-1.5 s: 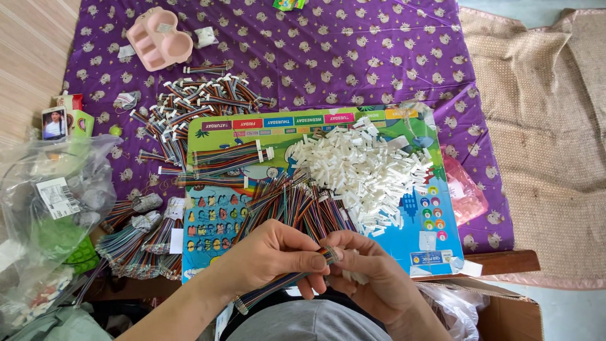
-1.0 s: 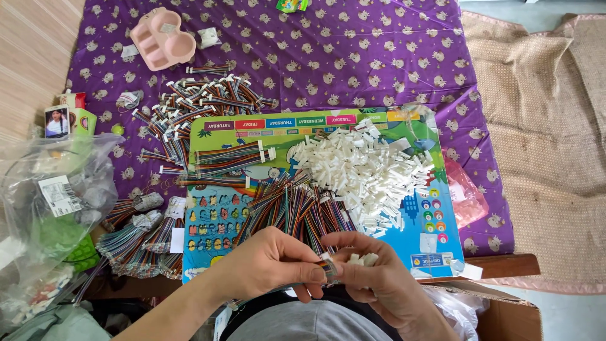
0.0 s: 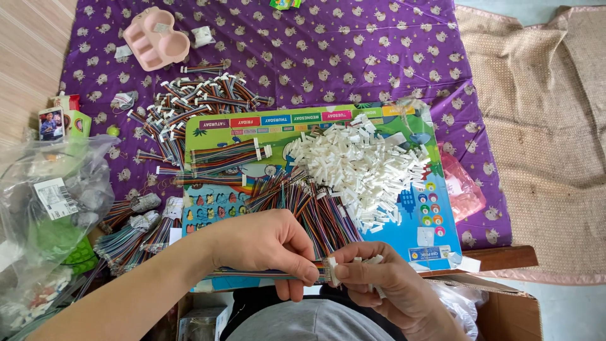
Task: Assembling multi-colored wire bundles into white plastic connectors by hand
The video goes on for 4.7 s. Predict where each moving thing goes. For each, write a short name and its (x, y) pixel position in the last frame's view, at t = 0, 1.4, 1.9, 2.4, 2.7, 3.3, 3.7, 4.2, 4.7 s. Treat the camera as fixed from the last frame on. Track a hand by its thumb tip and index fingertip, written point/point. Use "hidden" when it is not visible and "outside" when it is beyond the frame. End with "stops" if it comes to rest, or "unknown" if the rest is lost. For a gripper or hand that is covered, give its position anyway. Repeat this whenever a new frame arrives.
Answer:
multi-colored wire bundle: (265, 274) (265, 281) (264, 281) (271, 270) (279, 265) (226, 163) stops
multi-colored wire bundle: hidden hidden hidden hidden hidden hidden (272, 186) (295, 218) (323, 231)
white plastic connector: (332, 270) (330, 269) (323, 271) (322, 260) (326, 242) (260, 154) stops
handful of white plastic connectors: (371, 269) (368, 265) (361, 274) (353, 268) (359, 255) (365, 246) (350, 255) (322, 242) (361, 284)
left hand: (317, 279)/(306, 287) (320, 279)/(309, 289) (315, 284)/(305, 292) (308, 266)/(290, 286) (321, 251)/(304, 269) (259, 159)/(260, 166) (250, 196)/(248, 199) (296, 230)/(301, 227) (316, 233)/(322, 230)
right hand: (336, 273)/(330, 267) (334, 268)/(337, 267) (321, 279)/(326, 277) (318, 268)/(320, 267) (327, 253)/(328, 250) (344, 221)/(345, 228) (336, 227)/(320, 223) (305, 215)/(303, 225) (349, 256)/(331, 276)

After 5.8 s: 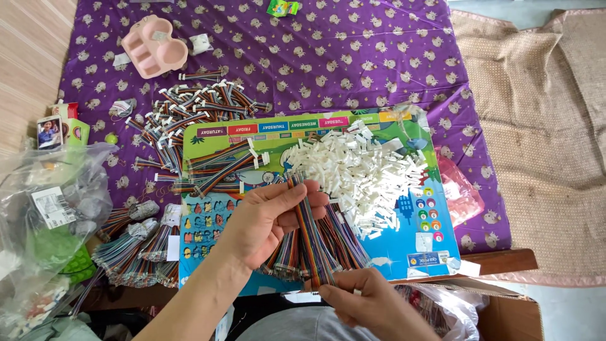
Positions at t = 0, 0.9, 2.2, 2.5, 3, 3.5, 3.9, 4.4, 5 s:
multi-colored wire bundle: (310, 232) (302, 282) (294, 285) (297, 284) (294, 287) (286, 266) (288, 281) (288, 273) (267, 281)
white plastic connector: hidden hidden hidden hidden hidden (345, 246) (333, 255) (337, 255) (333, 267)
handful of white plastic connectors: hidden hidden (360, 272) (360, 270) (361, 267) (361, 264) (350, 282) (359, 260) (369, 276)
left hand: (302, 190)/(315, 187) (342, 255)/(346, 263) (330, 258)/(331, 266) (333, 255)/(336, 264) (333, 249)/(343, 265) (317, 244)/(326, 248) (324, 262)/(334, 267) (326, 259)/(334, 267) (319, 278)/(315, 289)
right hand: (318, 289)/(300, 294) (340, 224)/(325, 237) (340, 229)/(311, 237) (343, 230)/(347, 264) (338, 229)/(321, 237) (350, 247)/(345, 239) (332, 253)/(325, 247) (333, 255)/(332, 248) (337, 273)/(331, 263)

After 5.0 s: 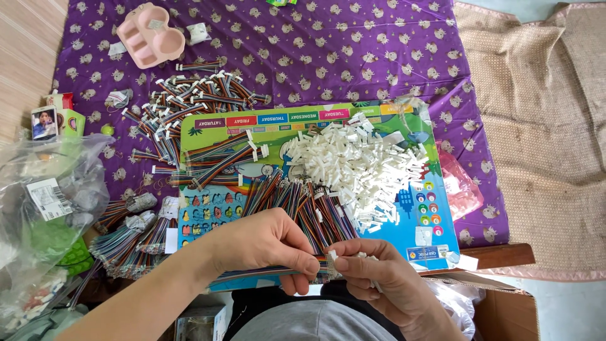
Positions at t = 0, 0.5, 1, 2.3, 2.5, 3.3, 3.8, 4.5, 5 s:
multi-colored wire bundle: (267, 273) (265, 274) (268, 275) (271, 262) (265, 267) (266, 263) (208, 161) (199, 165) (199, 165)
multi-colored wire bundle: hidden hidden hidden hidden hidden hidden hidden (300, 225) (335, 211)
white plastic connector: (333, 260) (332, 260) (329, 265) (325, 257) (318, 262) (313, 251) (273, 205) (232, 159) (232, 159)
handful of white plastic connectors: (369, 268) (369, 269) (364, 262) (361, 263) (352, 270) (349, 261) hidden hidden hidden
left hand: (319, 270)/(316, 281) (317, 272)/(310, 283) (316, 273)/(304, 286) (308, 265)/(301, 281) (304, 266)/(289, 288) (308, 266)/(284, 273) (253, 167)/(250, 143) (299, 234)/(293, 244) (331, 258)/(347, 247)
right hand: (337, 265)/(332, 256) (336, 265)/(332, 257) (333, 267)/(328, 258) (325, 263)/(327, 261) (315, 269)/(318, 271) (316, 260)/(314, 255) (332, 252)/(331, 254) (304, 254)/(311, 265) (331, 261)/(344, 282)

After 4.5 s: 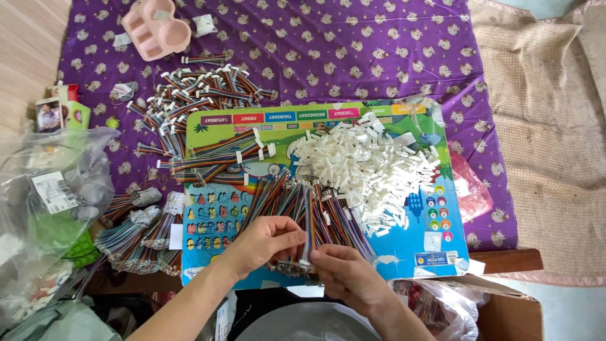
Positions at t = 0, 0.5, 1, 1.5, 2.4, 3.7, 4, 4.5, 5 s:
multi-colored wire bundle: (309, 225) (346, 213) (321, 234) (319, 285) (313, 295) (283, 288) (280, 292) stops
white plastic connector: hidden hidden hidden hidden hidden (341, 273) (346, 284) (344, 282) (340, 286)
handful of white plastic connectors: hidden hidden (364, 296) hidden hidden (369, 292) (375, 298) (375, 304) (376, 294)
left hand: (308, 235)/(302, 245) (343, 263)/(358, 251) (321, 192)/(331, 194) (356, 259)/(348, 271) (353, 258)/(361, 268) (335, 286)/(334, 296) (335, 295)/(328, 303) (330, 296)/(324, 305) (330, 298)/(319, 306)
right hand: (311, 255)/(319, 267) (340, 264)/(354, 286) (331, 286)/(323, 298) (348, 226)/(335, 235) (349, 230)/(335, 245) (343, 274)/(337, 268) (350, 286)/(344, 278) (347, 282)/(339, 278) (345, 290)/(340, 280)

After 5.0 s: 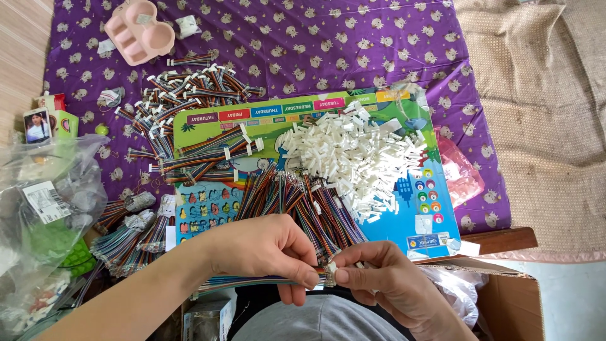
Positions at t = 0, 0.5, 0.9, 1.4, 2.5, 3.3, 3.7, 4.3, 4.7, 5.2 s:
multi-colored wire bundle: (265, 280) (266, 279) (269, 275) (268, 272) (266, 276) (270, 274) (271, 277) (272, 284) (271, 273) (277, 266)
white plastic connector: (331, 273) (332, 277) (334, 268) (334, 267) (333, 274) (325, 264) (328, 274) (330, 266) (325, 260) (327, 247)
handful of white plastic connectors: (366, 278) (368, 283) (366, 283) (371, 281) (369, 287) hidden hidden hidden (355, 268) hidden
left hand: (319, 283)/(308, 291) (319, 285)/(308, 292) (320, 281)/(305, 290) (320, 276)/(311, 288) (320, 280)/(305, 290) (318, 276)/(303, 288) (317, 274)/(301, 294) (317, 280)/(309, 300) (314, 269)/(299, 287) (318, 255)/(295, 271)
right hand: (336, 275)/(331, 267) (337, 280)/(331, 270) (337, 273)/(332, 266) (337, 268)/(333, 263) (336, 275)/(332, 271) (323, 270)/(326, 270) (329, 278)/(330, 277) (330, 270)/(332, 268) (322, 269)/(326, 266) (328, 256)/(327, 254)

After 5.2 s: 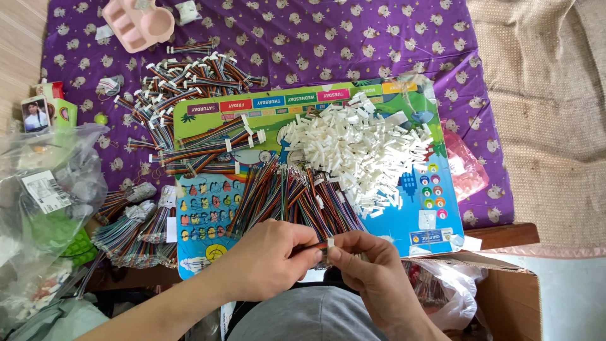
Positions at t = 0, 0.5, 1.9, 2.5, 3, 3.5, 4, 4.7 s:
multi-colored wire bundle: (279, 265) (269, 271) (216, 163) stops
multi-colored wire bundle: hidden hidden hidden (282, 210) (314, 207) (316, 204) (299, 220) (303, 267)
white plastic connector: (330, 245) (328, 259) hidden (248, 171) stops
left hand: (321, 253)/(297, 268) (312, 260)/(300, 268) (254, 157)/(251, 150) (287, 222)/(268, 235) (315, 259)/(333, 241) (328, 248)/(341, 238) (303, 205)/(314, 214) (329, 248)/(316, 270)
right hand: (331, 253)/(329, 250) (330, 264)/(328, 258) (350, 223)/(347, 241) (315, 238)/(304, 235) (308, 257)/(326, 278) (312, 260)/(333, 281) (305, 278)/(292, 288) (329, 216)/(310, 226)

